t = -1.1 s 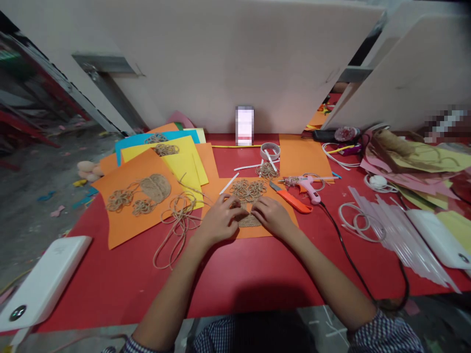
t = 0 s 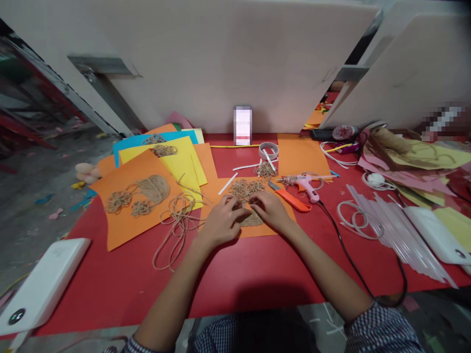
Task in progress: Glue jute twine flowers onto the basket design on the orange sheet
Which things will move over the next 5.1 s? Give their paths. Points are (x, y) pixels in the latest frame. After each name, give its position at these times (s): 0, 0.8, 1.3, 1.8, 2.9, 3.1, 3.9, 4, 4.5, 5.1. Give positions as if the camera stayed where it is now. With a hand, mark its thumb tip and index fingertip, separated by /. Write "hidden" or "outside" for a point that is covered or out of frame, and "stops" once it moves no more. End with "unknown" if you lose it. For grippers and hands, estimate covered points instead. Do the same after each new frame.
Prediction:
pink hot glue gun: (304, 183) (304, 183) (304, 183) (303, 182) (273, 184) stops
left hand: (237, 221)/(251, 214) (234, 213)/(246, 210) (250, 200)/(253, 197) (248, 198)/(249, 200) (247, 211)/(249, 211) stops
right hand: (252, 205)/(249, 202) (260, 207)/(253, 207) (259, 207)/(252, 206) (297, 182)/(310, 179) (274, 195)/(277, 185) (274, 196)/(276, 186) (274, 196)/(274, 187) (274, 196)/(275, 187) (274, 197)/(273, 187) (277, 196)/(277, 185)

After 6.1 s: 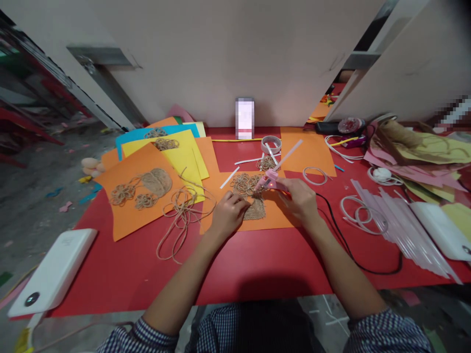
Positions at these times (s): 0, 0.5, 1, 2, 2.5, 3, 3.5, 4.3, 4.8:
pink hot glue gun: (271, 179) (271, 180) (276, 178) (304, 176) stops
right hand: (279, 189)/(275, 181) (281, 189)/(276, 181) (280, 190)/(281, 178) (300, 180)/(310, 173) (265, 198)/(257, 196) (260, 200)/(254, 199) (259, 200)/(255, 199) (256, 200)/(250, 197) (262, 196)/(255, 191)

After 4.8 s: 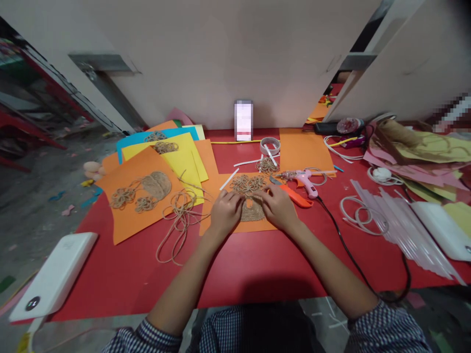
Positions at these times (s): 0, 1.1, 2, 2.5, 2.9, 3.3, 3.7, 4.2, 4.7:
pink hot glue gun: (302, 177) (276, 179) (267, 184) (268, 182) (268, 182) (269, 182) (269, 183) stops
right hand: (262, 197)/(255, 192) (279, 190)/(281, 179) (273, 194)/(271, 182) (273, 193)/(271, 182) (274, 193)/(271, 182) (269, 196)/(273, 181) (273, 192)/(273, 184) stops

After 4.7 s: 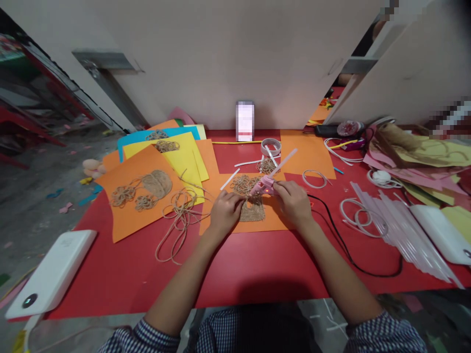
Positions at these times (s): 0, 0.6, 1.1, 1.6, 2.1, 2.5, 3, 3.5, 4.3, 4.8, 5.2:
pink hot glue gun: (266, 184) (267, 185) (266, 185) (267, 186) (284, 176) (302, 173) stops
right hand: (276, 192)/(271, 186) (278, 193)/(273, 186) (276, 194)/(270, 189) (277, 194)/(271, 187) (289, 185)/(289, 177) (306, 180)/(307, 173) (257, 202)/(248, 196) stops

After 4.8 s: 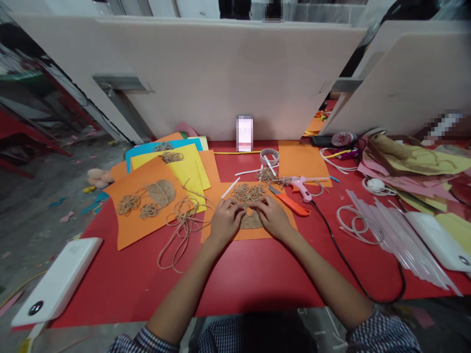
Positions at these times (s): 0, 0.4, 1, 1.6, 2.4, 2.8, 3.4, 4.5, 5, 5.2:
left hand: (244, 210)/(244, 211) (246, 212)/(248, 212) (242, 210)/(245, 211) (240, 214)/(248, 212) (239, 212)/(247, 211) (240, 216)/(249, 214) (238, 214)/(245, 214) (213, 201)/(205, 202) (210, 200)/(206, 201) (213, 199)/(201, 198)
right hand: (257, 208)/(249, 206) (257, 208)/(250, 206) (254, 208)/(248, 209) (255, 208)/(248, 208) (257, 207)/(250, 206) (258, 207)/(250, 207) (261, 208)/(254, 209) (260, 211)/(254, 214) (267, 205)/(259, 206) (268, 204)/(260, 204)

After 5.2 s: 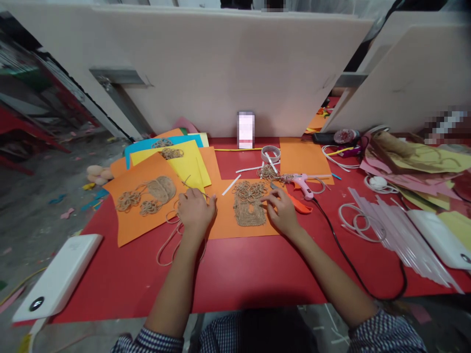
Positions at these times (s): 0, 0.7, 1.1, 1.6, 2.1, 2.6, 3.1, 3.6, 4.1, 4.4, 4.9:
left hand: (214, 196)/(201, 195) (242, 207)/(240, 211) (247, 207)/(244, 213) (245, 205)/(241, 213) (241, 201)/(240, 209) (248, 208)/(248, 218) (251, 211)/(250, 221) (253, 214)/(251, 224) stops
right hand: (270, 202)/(261, 201) (258, 207)/(251, 196) (252, 210)/(254, 214) (264, 212)/(257, 218) (263, 207)/(264, 216) (264, 200)/(266, 209) (256, 213)/(256, 216) (255, 214)/(257, 221) (252, 211)/(254, 223) stops

